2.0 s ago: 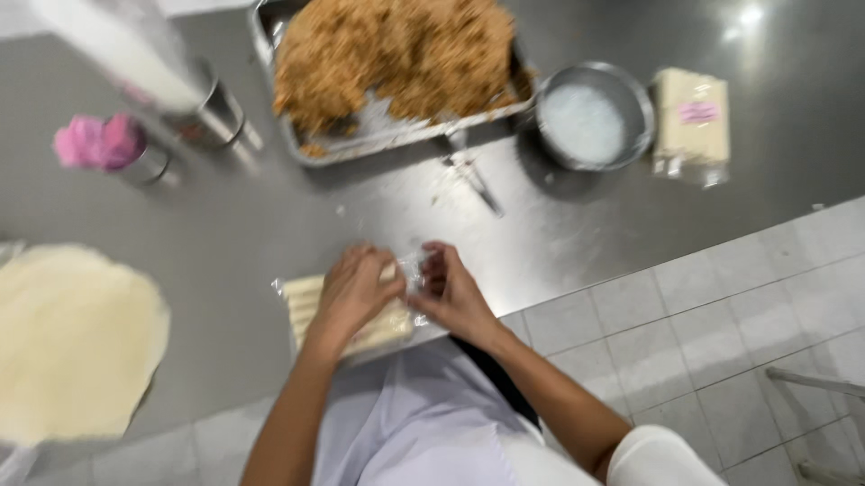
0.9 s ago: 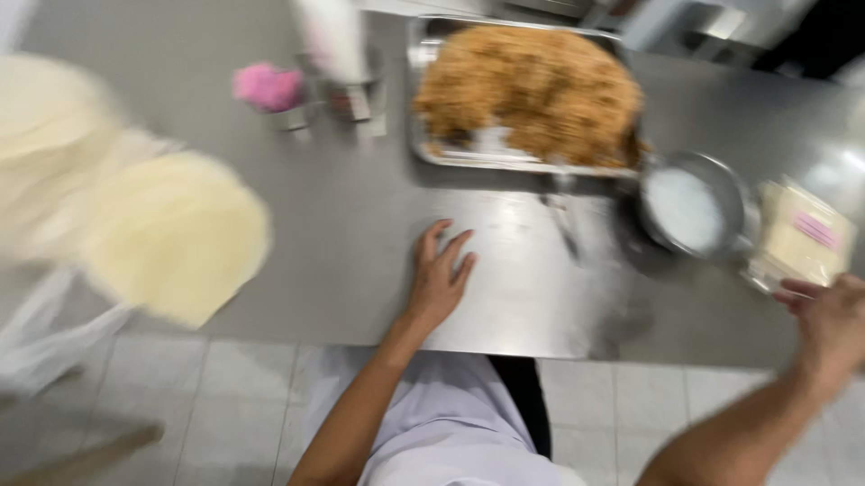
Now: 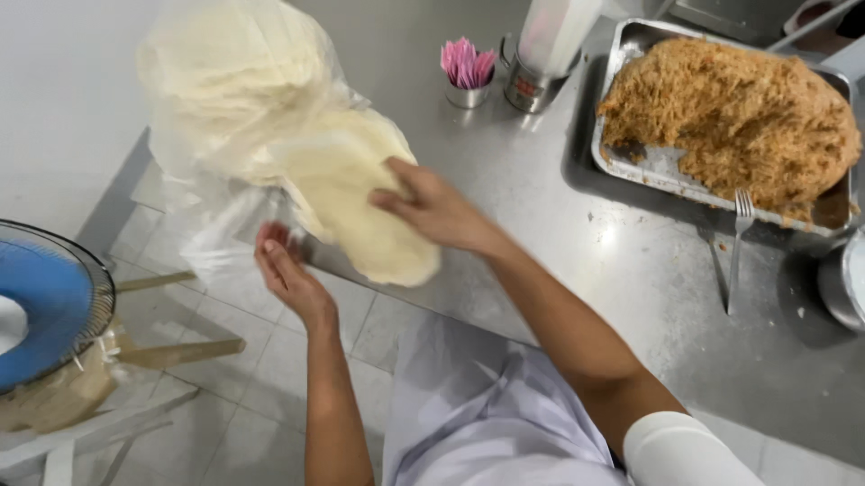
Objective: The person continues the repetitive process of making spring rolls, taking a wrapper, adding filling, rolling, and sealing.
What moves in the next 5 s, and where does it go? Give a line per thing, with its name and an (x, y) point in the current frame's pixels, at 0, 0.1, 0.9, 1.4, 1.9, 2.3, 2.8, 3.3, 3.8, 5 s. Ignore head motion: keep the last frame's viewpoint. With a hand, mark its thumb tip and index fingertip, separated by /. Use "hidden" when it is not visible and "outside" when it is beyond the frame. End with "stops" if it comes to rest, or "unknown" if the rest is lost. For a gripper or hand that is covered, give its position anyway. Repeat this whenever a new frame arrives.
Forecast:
spring roll wrapper: (372, 209) (423, 222) (585, 271) (570, 262) (576, 274) (568, 262) (545, 267) (542, 265) (550, 253) (523, 232)
left hand: (266, 243)/(264, 225) (324, 238)/(340, 209) (529, 263)/(520, 251) (508, 266)/(502, 255) (542, 243)/(537, 243) (525, 294)/(516, 261) (504, 288)/(494, 270) (498, 274)/(490, 288) (495, 262)/(492, 260) (494, 187)/(486, 170)
right hand: (370, 194)/(385, 166) (452, 208)/(445, 178) (534, 261)/(536, 262) (557, 263)/(549, 255) (563, 243)/(560, 236) (524, 304)/(534, 298) (561, 276)/(574, 272) (538, 274)/(556, 258) (559, 270)/(541, 263) (546, 188)/(547, 214)

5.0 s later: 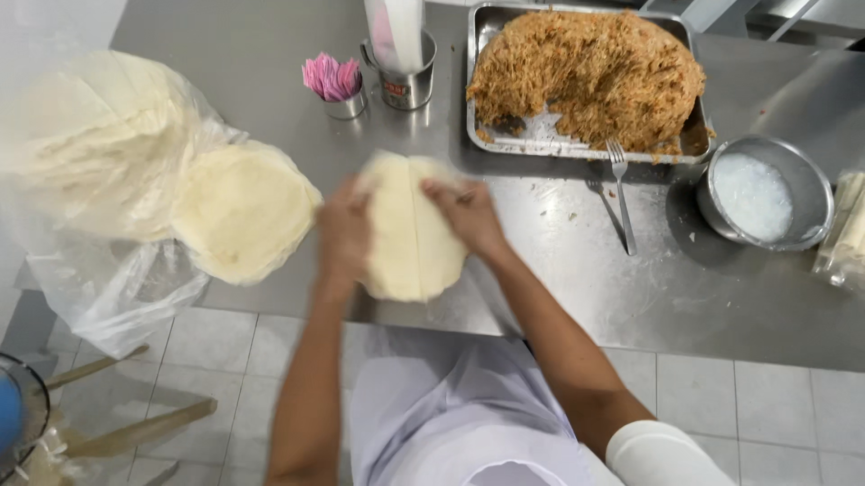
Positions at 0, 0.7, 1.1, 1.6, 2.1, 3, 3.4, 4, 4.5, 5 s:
spring roll wrapper: (409, 227) (512, 239) (518, 237) (505, 239) (490, 244) (486, 251) (484, 253) (448, 238) (521, 187) (505, 175)
left hand: (369, 191)/(363, 176) (422, 254)/(459, 269) (454, 272)/(451, 261) (461, 269)/(454, 235) (446, 285)/(439, 273) (446, 270)/(424, 267) (430, 255)/(445, 250) (436, 198)/(433, 191) (228, 165)/(223, 180) (451, 182)/(467, 174)
right hand: (414, 181)/(429, 205) (565, 224)/(583, 206) (468, 281)/(466, 270) (477, 265)/(473, 257) (444, 293)/(447, 248) (460, 266)/(455, 252) (454, 258)/(452, 245) (438, 219)/(440, 205) (542, 164)/(529, 183) (549, 205)/(543, 194)

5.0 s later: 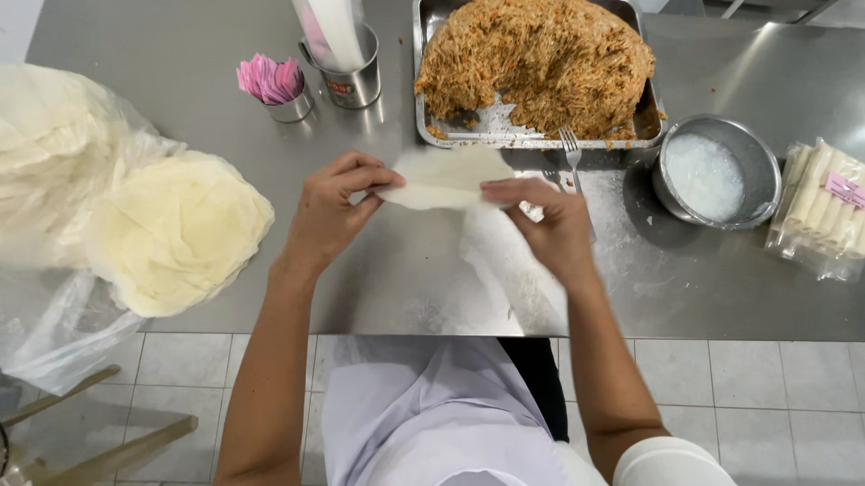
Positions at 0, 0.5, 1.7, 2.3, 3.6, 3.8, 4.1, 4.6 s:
metal fork: (574, 169) hidden (513, 240) (565, 179) stops
spring roll wrapper: (443, 178) (419, 232) (409, 226) (417, 209) (437, 263) (429, 266) (423, 277) (425, 263)
left hand: (389, 189)/(403, 180) (378, 204)/(377, 207) (419, 275)/(418, 272) (404, 200)/(398, 202) (436, 311)/(443, 297) (437, 314)/(436, 295) (434, 317)/(435, 304) (430, 297)/(430, 290)
right hand: (492, 207)/(483, 196) (570, 176)/(559, 164) (529, 248)/(515, 238) (421, 224)/(415, 222) (716, 137)/(691, 177) (477, 260)/(459, 230) (432, 272)/(412, 241) (443, 301)/(440, 291)

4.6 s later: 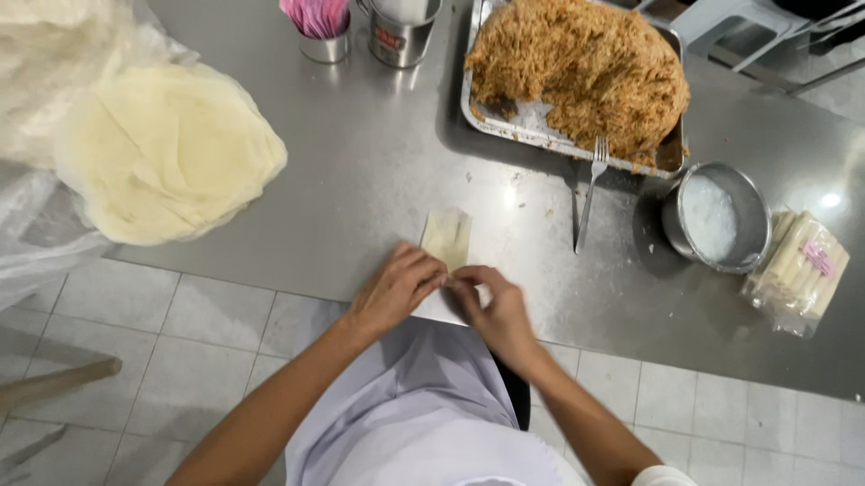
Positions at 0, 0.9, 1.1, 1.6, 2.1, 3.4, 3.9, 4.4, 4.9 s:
metal fork: (591, 192) (591, 192) (591, 192) (591, 192) (591, 192) hidden (510, 233) (533, 142) (506, 239)
spring roll wrapper: (446, 246) (453, 229) (453, 229) (461, 204) (370, 115) (385, 114) stops
left hand: (445, 281)/(445, 275) (451, 241)/(449, 236) (454, 215)/(451, 215) (463, 188)/(450, 197) (145, 144)/(130, 158) (454, 197)/(428, 159) (445, 279)/(443, 271) (449, 286)/(446, 278) (441, 278)/(440, 276)
right hand: (454, 288)/(452, 277) (457, 247)/(457, 245) (474, 217)/(473, 224) (478, 203)/(475, 201) (374, 123)/(377, 125) (494, 102)/(497, 88) (526, 241)/(516, 238) (535, 151)/(527, 141) (506, 243)/(496, 239)

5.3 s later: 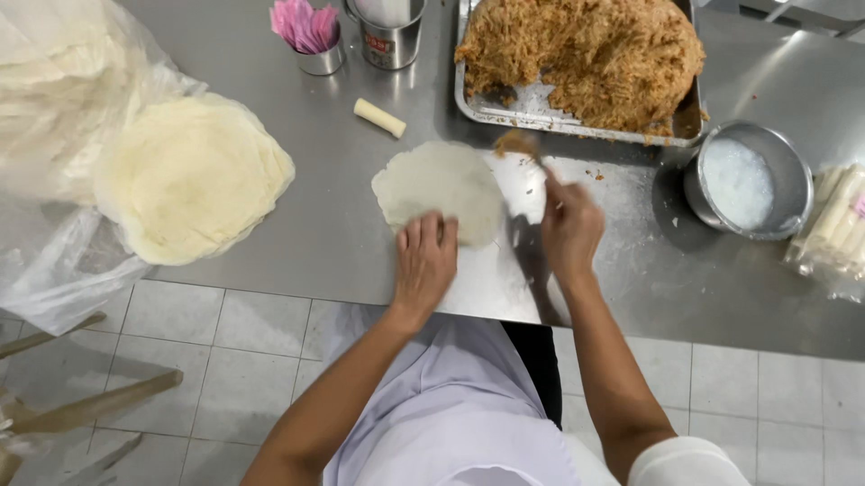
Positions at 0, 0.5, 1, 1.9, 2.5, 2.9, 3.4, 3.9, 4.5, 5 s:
metal fork: (541, 165) (589, 170) stops
spring roll wrapper: (438, 193) (447, 179) (463, 173) (461, 238) (451, 239) (453, 225) (463, 220) (457, 208) (425, 149) (351, 126)
left hand: (451, 229)/(450, 225) (441, 168)/(438, 172) (454, 211)/(461, 200) (468, 293)/(465, 271) (457, 275)/(454, 273) (455, 259)/(461, 243) (454, 246)/(453, 226) (445, 198)/(439, 194) (183, 168)/(142, 173) (151, 196)/(138, 202)
right hand: (555, 191)/(543, 179) (461, 196)/(454, 196) (498, 179)/(515, 211) (713, 155)/(675, 146) (473, 188)/(472, 172) (460, 267)/(459, 250) (464, 238)/(460, 231) (466, 197)/(473, 201) (437, 158)/(436, 151) (342, 133)/(344, 122)

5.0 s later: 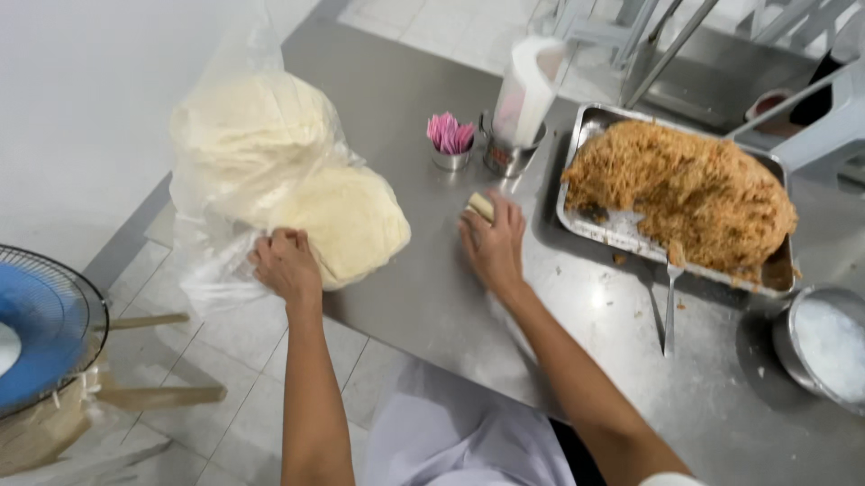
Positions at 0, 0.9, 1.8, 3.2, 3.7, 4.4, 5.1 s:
metal fork: (670, 301) (670, 301) (670, 301) (670, 301) (670, 235) (665, 257) (552, 316)
spring roll wrapper: hidden (547, 301) (538, 322) (592, 285) (530, 308) (517, 306) (525, 302)
left hand: (303, 237)/(293, 239) (470, 277)/(491, 286) (516, 298)/(510, 277) (531, 263)/(533, 262) (535, 281)/(541, 262) (547, 372)/(539, 343) (534, 362)/(534, 360)
right hand: (463, 223)/(467, 215) (577, 315)/(623, 272) (513, 310)/(533, 305) (620, 326)/(620, 310) (672, 260)/(669, 244) (664, 272)/(649, 268) (561, 328)/(551, 316)

